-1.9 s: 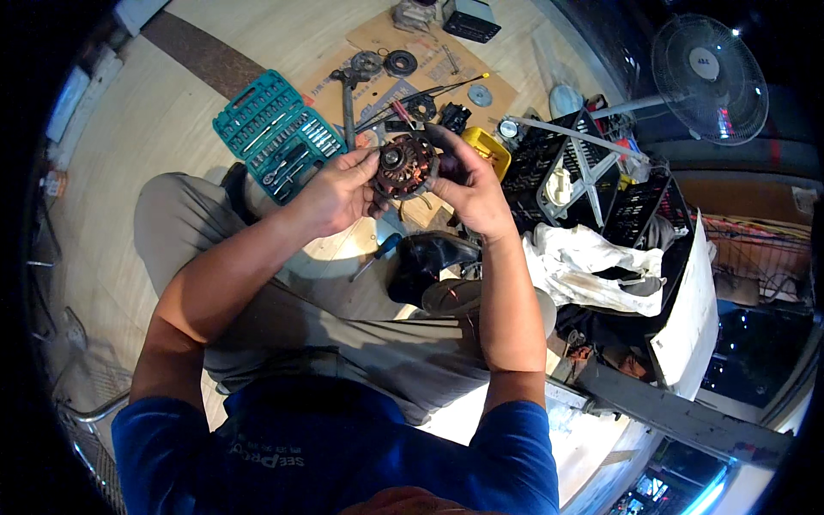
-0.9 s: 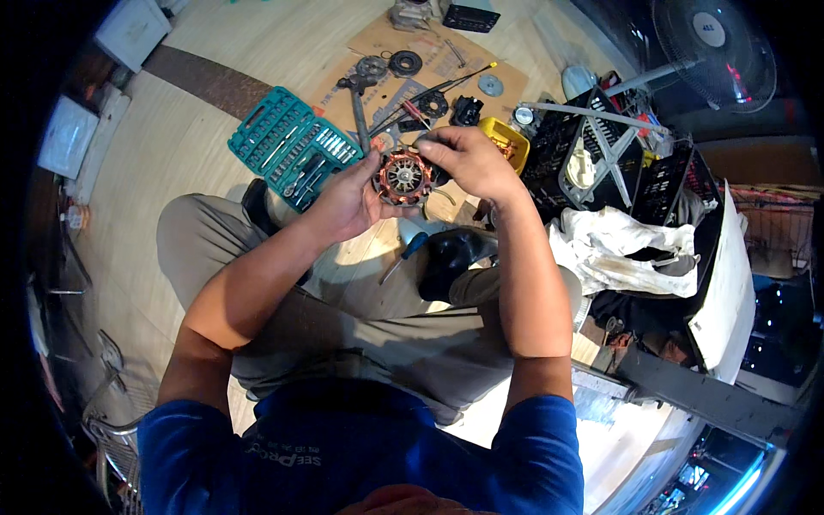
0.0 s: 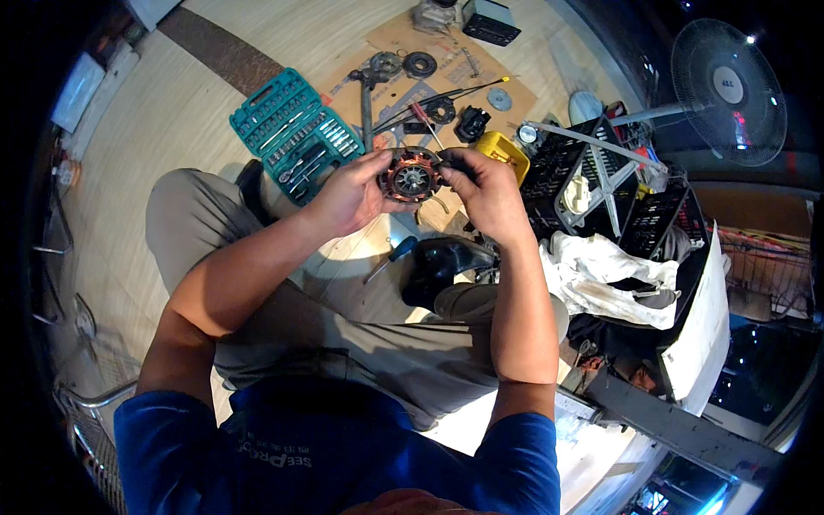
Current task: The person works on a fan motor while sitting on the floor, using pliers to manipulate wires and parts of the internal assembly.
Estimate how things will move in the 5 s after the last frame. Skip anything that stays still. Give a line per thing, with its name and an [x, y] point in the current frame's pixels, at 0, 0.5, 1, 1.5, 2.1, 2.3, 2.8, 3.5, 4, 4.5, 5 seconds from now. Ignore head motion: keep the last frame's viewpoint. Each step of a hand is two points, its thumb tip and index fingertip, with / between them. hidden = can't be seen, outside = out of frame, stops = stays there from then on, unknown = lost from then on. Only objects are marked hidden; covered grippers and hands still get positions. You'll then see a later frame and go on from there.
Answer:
copper-wound motor rotor: [411, 176] [411, 172] [409, 169] [406, 165] [404, 162] stops
left hand: [386, 150]/[413, 153] [382, 148]/[410, 151] [381, 147]/[410, 149] [377, 144]/[404, 143] [385, 151]/[399, 140] [390, 158]/[397, 140] [401, 177]/[395, 148] [407, 191]/[400, 147] [408, 199]/[404, 142] stops
right hand: [443, 173]/[447, 161] [445, 173]/[447, 161] [441, 174]/[444, 159] [449, 165]/[451, 157] [414, 184]/[417, 182] [413, 183]/[418, 182] [414, 181]/[417, 178] [419, 181]/[421, 178] [423, 186]/[428, 179] [424, 180]/[430, 173] [427, 183]/[436, 173]

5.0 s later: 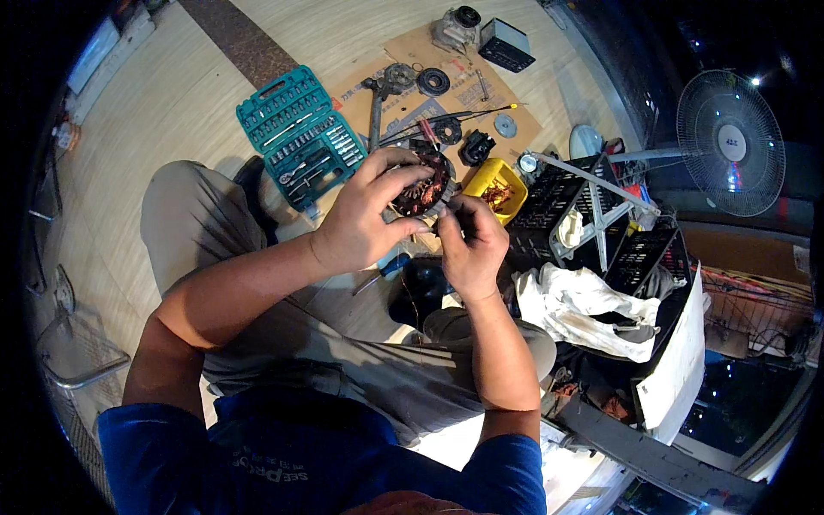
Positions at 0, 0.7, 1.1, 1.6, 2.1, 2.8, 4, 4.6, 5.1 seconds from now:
left hand: [418, 228]/[428, 171] [415, 217]/[419, 168] [420, 223]/[423, 170] [415, 228]/[421, 176] [413, 228]/[420, 178] [411, 228]/[418, 177] [408, 222]/[424, 174] [412, 230]/[424, 200] [418, 233]/[427, 206]
right hand: [442, 213]/[452, 204] [429, 211]/[428, 209] [437, 210]/[438, 207] [435, 214]/[443, 206] [435, 217]/[445, 205] [435, 216]/[438, 206] [431, 211]/[431, 204] [434, 215]/[435, 206] [439, 215]/[440, 206]

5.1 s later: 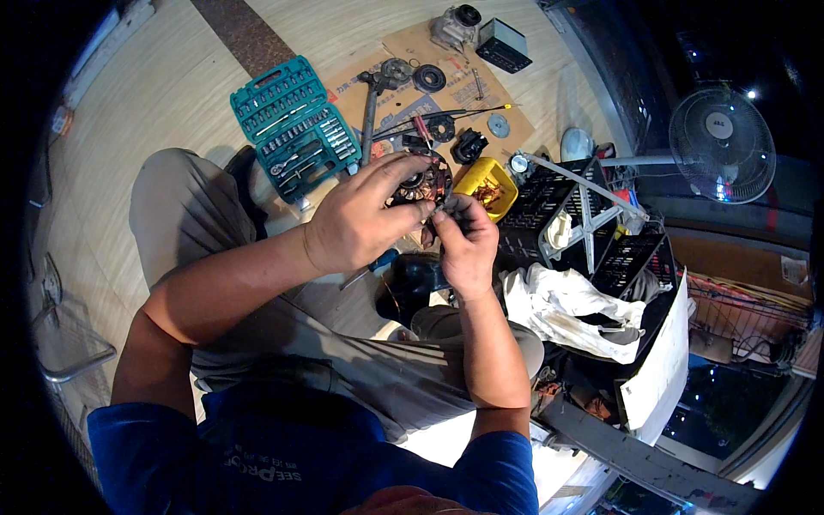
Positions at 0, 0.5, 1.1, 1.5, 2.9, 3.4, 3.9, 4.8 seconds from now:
copper-wound motor rotor: [422, 182] [421, 182] [420, 184] [422, 192] [416, 191] [412, 189] [409, 191] [367, 162]
yellow-handled cutting pliers: hidden hidden hidden hidden hidden hidden [428, 232] [408, 215]
left hand: [414, 229]/[425, 203] [413, 227]/[424, 203] [407, 226]/[422, 209] [406, 227]/[420, 212] [401, 218]/[413, 147] [407, 228]/[409, 148] [403, 222]/[407, 148] [384, 201]/[358, 136]
right hand: [434, 212]/[436, 203] [435, 211]/[435, 202] [451, 204]/[449, 198] [447, 208]/[447, 187] [425, 219]/[444, 190] [428, 213]/[438, 186] [455, 196]/[458, 178] [400, 223]/[407, 227]

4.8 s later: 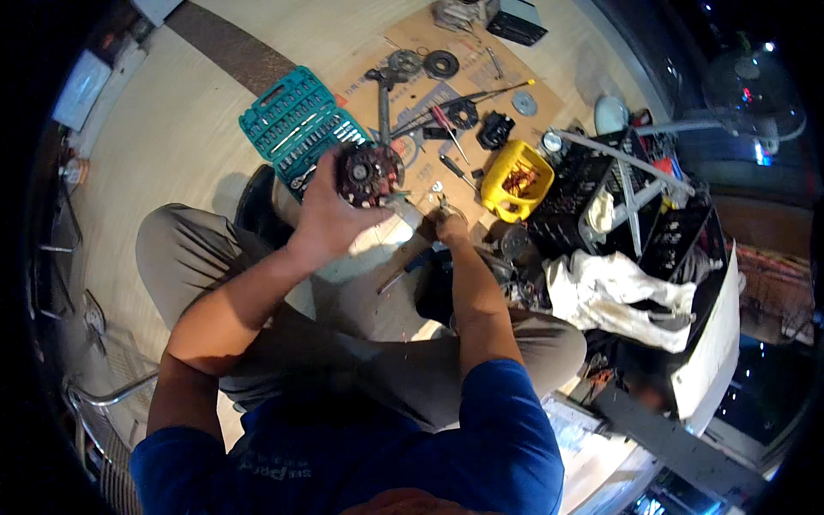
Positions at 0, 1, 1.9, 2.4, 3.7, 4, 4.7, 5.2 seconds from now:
copper-wound motor rotor: [368, 174] [411, 178] [402, 174] [401, 179] [420, 201] [423, 205] [391, 180] [399, 183]
yellow-handled cutting pliers: [442, 210] [544, 204] [420, 278] [419, 280] [439, 238] [437, 237] [487, 227] [514, 224]
left hand: [392, 213]/[354, 147] [414, 209]/[398, 134] [401, 203]/[387, 139] [398, 207]/[389, 141] [396, 219]/[414, 178] [394, 222]/[422, 191] [402, 214]/[378, 147] [407, 217]/[383, 148]
right hand: [435, 219]/[443, 221] [551, 206]/[543, 175] [436, 294]/[406, 257] [413, 274]/[409, 245] [423, 250]/[443, 245] [423, 246]/[447, 242] [466, 221]/[465, 197] [495, 239]/[475, 193]

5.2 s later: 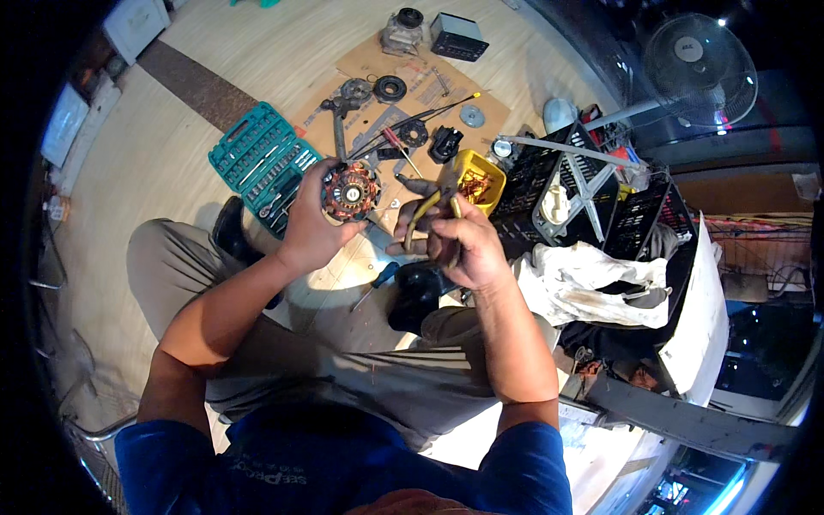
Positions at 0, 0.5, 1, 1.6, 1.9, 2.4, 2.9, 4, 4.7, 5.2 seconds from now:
copper-wound motor rotor: [350, 192] [350, 193] [348, 192] [350, 194] [357, 201] [363, 206] [355, 198] [355, 204] [345, 199] [343, 198]
yellow-handled cutting pliers: [444, 203] [428, 202] [427, 206] [403, 233] [397, 233] [397, 238] [390, 230] [391, 226] [390, 225] [396, 217]
left hand: [360, 222]/[334, 163] [360, 224]/[333, 161] [358, 224]/[333, 160] [357, 224]/[336, 163] [355, 227]/[346, 170] [349, 231]/[358, 188] [353, 225]/[341, 168] [352, 228]/[343, 174] [352, 225]/[331, 161] [352, 231]/[329, 163]
right hand: [434, 222]/[412, 187] [418, 216]/[403, 220] [423, 223]/[403, 223] [398, 254]/[393, 255] [399, 255]/[398, 257] [397, 254]/[407, 251] [390, 244]/[402, 240] [396, 242]/[413, 229] [382, 238]/[393, 240] [399, 237]/[414, 211]

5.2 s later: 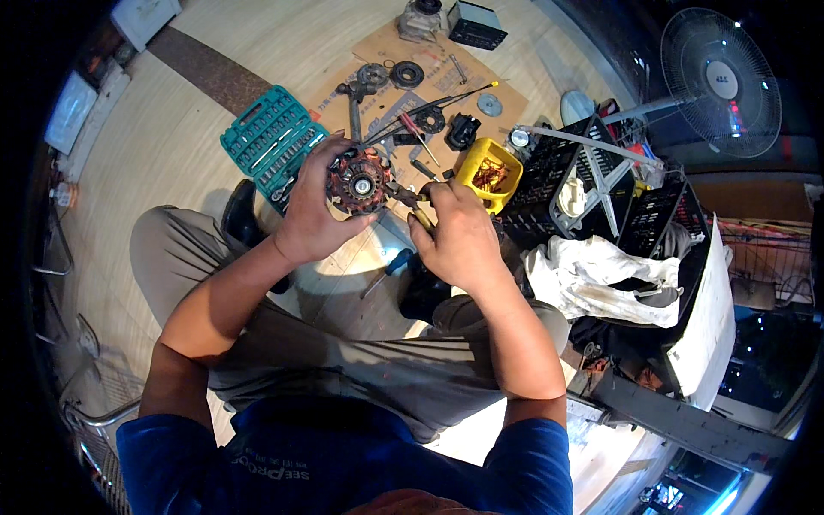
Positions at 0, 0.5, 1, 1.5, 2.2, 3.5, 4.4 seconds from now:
copper-wound motor rotor: [359, 180] [365, 185] [361, 187] [364, 191] [358, 185] [360, 213] [358, 205]
yellow-handled cutting pliers: [413, 202] [413, 203] [412, 204] [411, 210] [409, 207] [438, 189] [433, 184]
left hand: [368, 215]/[345, 145] [366, 217]/[355, 147] [367, 227]/[353, 148] [365, 226]/[355, 150] [366, 226]/[351, 148] [324, 251]/[387, 188] [309, 232]/[385, 184]
right hand: [416, 223]/[433, 197] [418, 221]/[436, 194] [422, 218]/[435, 199] [415, 229]/[431, 210] [416, 218]/[428, 197] [423, 202]/[421, 199] [426, 195]/[442, 208]

